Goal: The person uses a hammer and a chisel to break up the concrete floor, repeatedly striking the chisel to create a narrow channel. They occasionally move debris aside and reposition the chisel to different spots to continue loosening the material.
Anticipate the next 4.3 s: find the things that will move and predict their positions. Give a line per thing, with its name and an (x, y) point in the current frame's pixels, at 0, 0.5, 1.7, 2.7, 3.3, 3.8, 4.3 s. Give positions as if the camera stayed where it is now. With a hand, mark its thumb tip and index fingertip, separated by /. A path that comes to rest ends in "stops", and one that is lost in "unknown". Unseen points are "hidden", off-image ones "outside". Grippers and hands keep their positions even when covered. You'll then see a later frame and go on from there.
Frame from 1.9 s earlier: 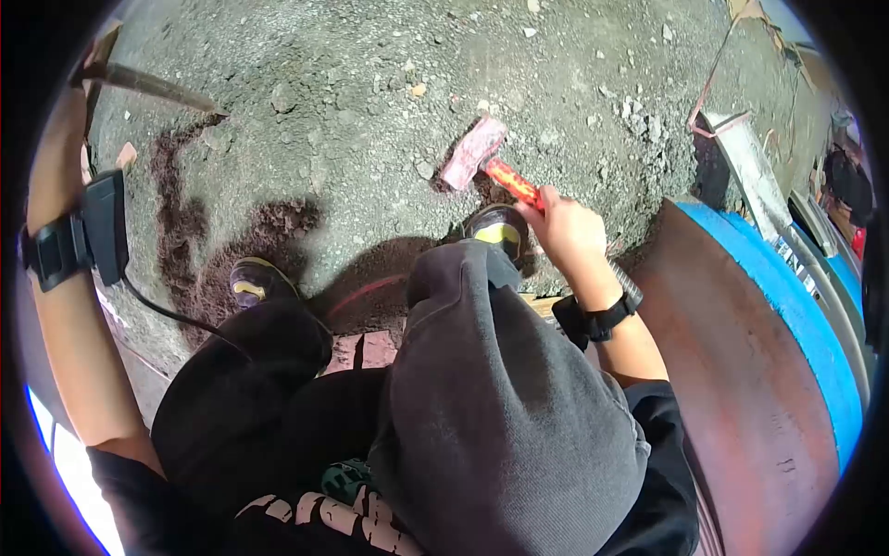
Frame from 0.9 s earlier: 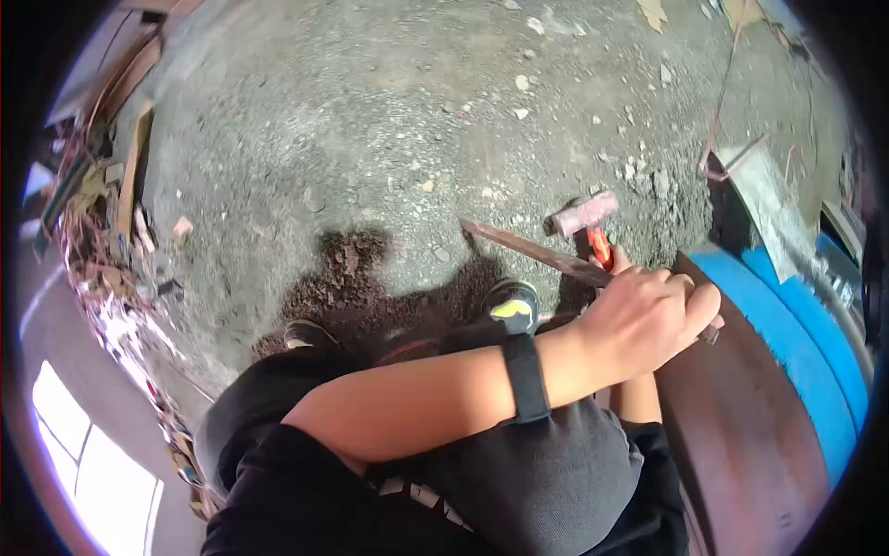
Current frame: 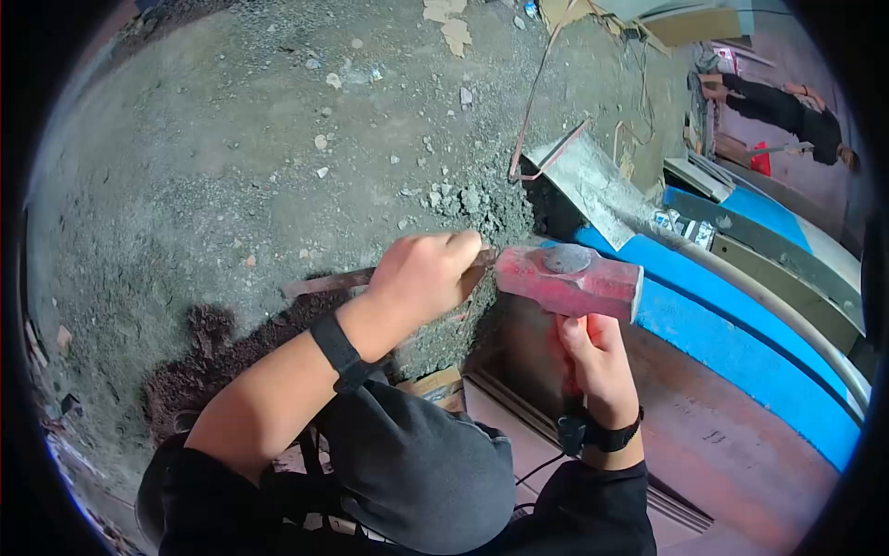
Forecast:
red-handled sledge hammer: (568, 288) (615, 279) (582, 274) (610, 264) (575, 253) (606, 244) (591, 242)
long rusty steel chisel: (372, 277) (364, 282) (374, 282) (400, 254) (393, 246) (388, 249) (371, 245)
left hand: (478, 268)/(468, 257) (465, 277)/(455, 266) (501, 311)/(490, 308) (497, 263)/(488, 255) (496, 237)/(489, 238) (492, 242)/(486, 240) (473, 235)/(463, 231)
right hand: (576, 318)/(555, 322) (597, 303)/(583, 335) (587, 295)/(566, 301) (631, 279)/(576, 300) (610, 267)/(566, 286) (622, 255)/(578, 275) (618, 256)/(574, 276)

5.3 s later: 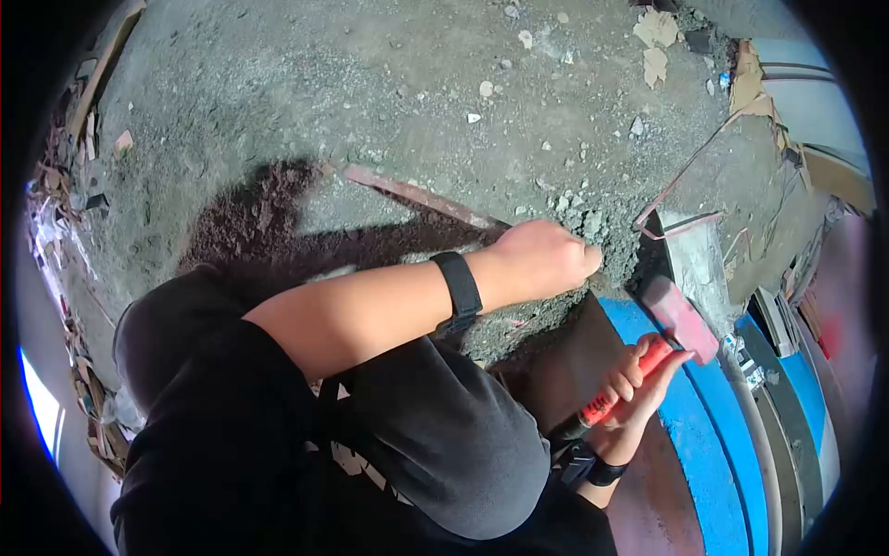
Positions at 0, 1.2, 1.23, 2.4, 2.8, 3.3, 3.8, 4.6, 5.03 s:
red-handled sledge hammer: (676, 324) (617, 279) (615, 276) (585, 368) (638, 365) (584, 349) (526, 318) (571, 444) (556, 462)
long rusty steel chisel: (471, 217) (438, 226) (436, 229) (450, 266) (444, 217) (446, 282) (449, 297) (476, 306) (482, 323)
left hand: (576, 271)/(569, 259) (530, 290)/(517, 274) (525, 291)/(512, 277) (517, 399)/(521, 370) (531, 368)/(540, 330) (508, 407)/(518, 368) (489, 406)/(490, 375) (507, 378)/(508, 356) (499, 370)/(505, 358)
right hand: (684, 346)/(635, 347) (638, 296)/(595, 304) (633, 290)/(591, 299) (572, 377)/(548, 387) (621, 389)/(606, 395) (560, 358)/(560, 354) (512, 326)/(510, 333) (545, 435)/(547, 428) (529, 451)/(550, 431)

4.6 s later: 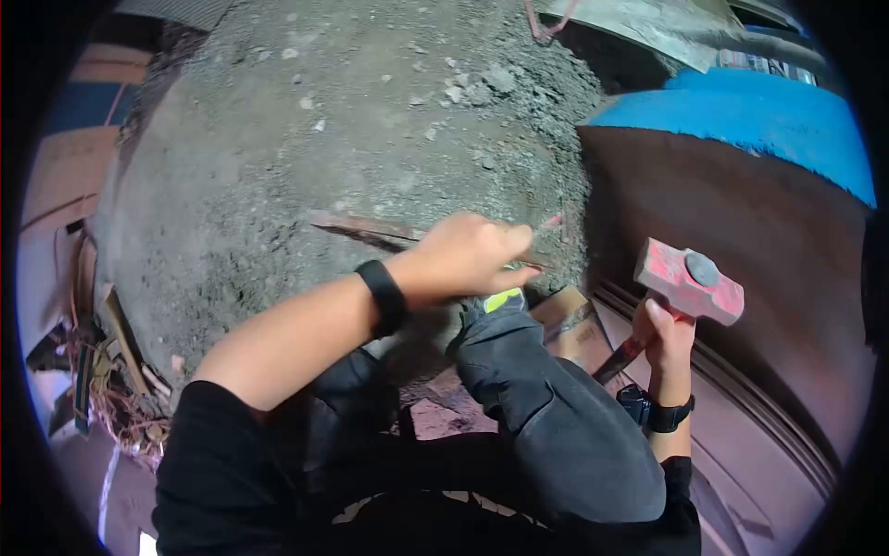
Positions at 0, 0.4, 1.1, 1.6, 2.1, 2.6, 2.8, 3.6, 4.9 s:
red-handled sledge hammer: (686, 288) (678, 325) (599, 247) (600, 213) (634, 221) (652, 212) (582, 206) (575, 200) (571, 193)
long rusty steel chisel: (417, 238) (424, 245) (368, 225) (360, 221) (365, 219) (381, 219) (395, 215) (377, 204) (395, 206)
left hand: (530, 275)/(506, 254) (508, 274)/(494, 256) (466, 239)/(456, 222) (466, 226)/(451, 207) (469, 222)/(457, 204) (483, 227)/(472, 207) (487, 226)/(479, 208) (483, 203)/(469, 188) (484, 201)/(468, 189)
right hand: (644, 303)/(643, 292) (627, 338)/(641, 293) (557, 265)/(575, 219) (556, 238)/(572, 196) (589, 233)/(593, 211) (610, 213)/(603, 218) (563, 205)/(565, 225) (558, 196)/(560, 224) (557, 186)/(560, 226)

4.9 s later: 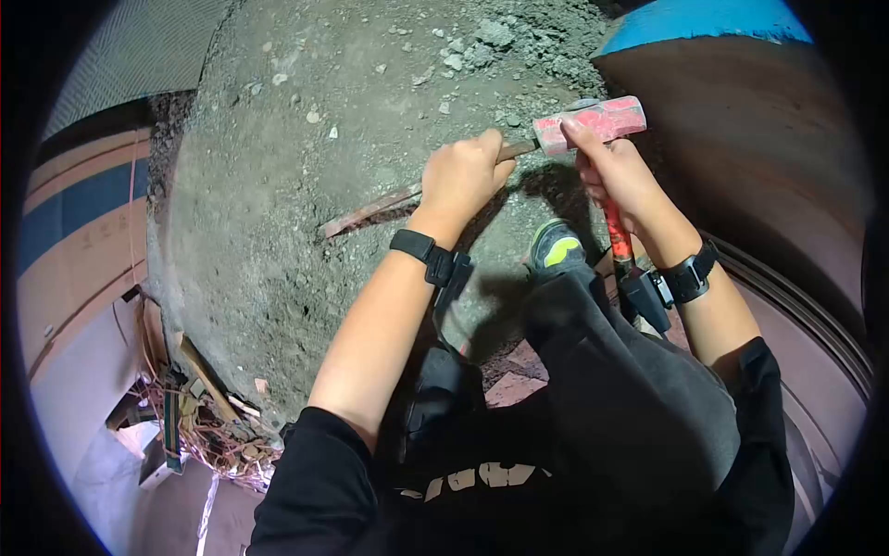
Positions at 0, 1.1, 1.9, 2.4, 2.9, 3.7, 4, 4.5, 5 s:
red-handled sledge hammer: (592, 128) (608, 103) (548, 110) (524, 94) (546, 85) (492, 100) (567, 107) (606, 137) (618, 134)
long rusty steel chisel: (420, 189) (403, 196) (367, 197) (343, 201) (341, 204) (314, 228) (394, 223) (405, 188) (396, 190)
left hand: (508, 160)/(489, 152) (484, 166)/(466, 159) (447, 162)/(430, 156) (413, 160)/(411, 161) (410, 166)/(403, 164) (370, 198)/(364, 197) (502, 243)/(490, 232) (514, 169)/(494, 161) (496, 165)/(484, 151)
right hand: (574, 124)/(592, 167) (586, 98)/(608, 138) (538, 109)/(552, 137) (505, 82)/(526, 122) (528, 66)/(537, 120) (479, 95)/(494, 138) (555, 139)/(565, 157) (583, 141)/(597, 170) (603, 151)/(602, 142)

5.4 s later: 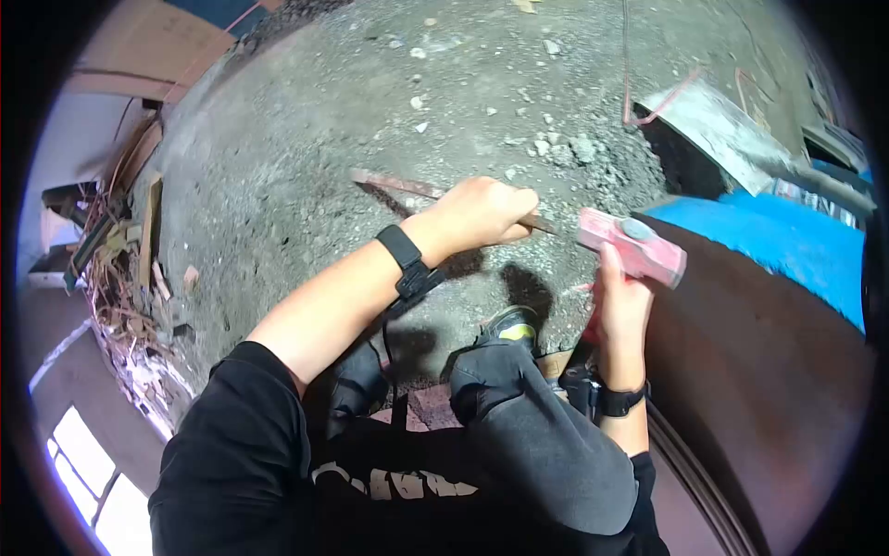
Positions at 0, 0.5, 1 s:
red-handled sledge hammer: (629, 250) (654, 271) (625, 244)
long rusty steel chisel: (444, 196) (422, 188) (381, 186)
left hand: (522, 226)/(519, 210) (502, 222)/(497, 208) (464, 212)/(455, 200)
right hand: (612, 251)/(612, 250) (619, 266)/(609, 259) (592, 245)/(597, 237)

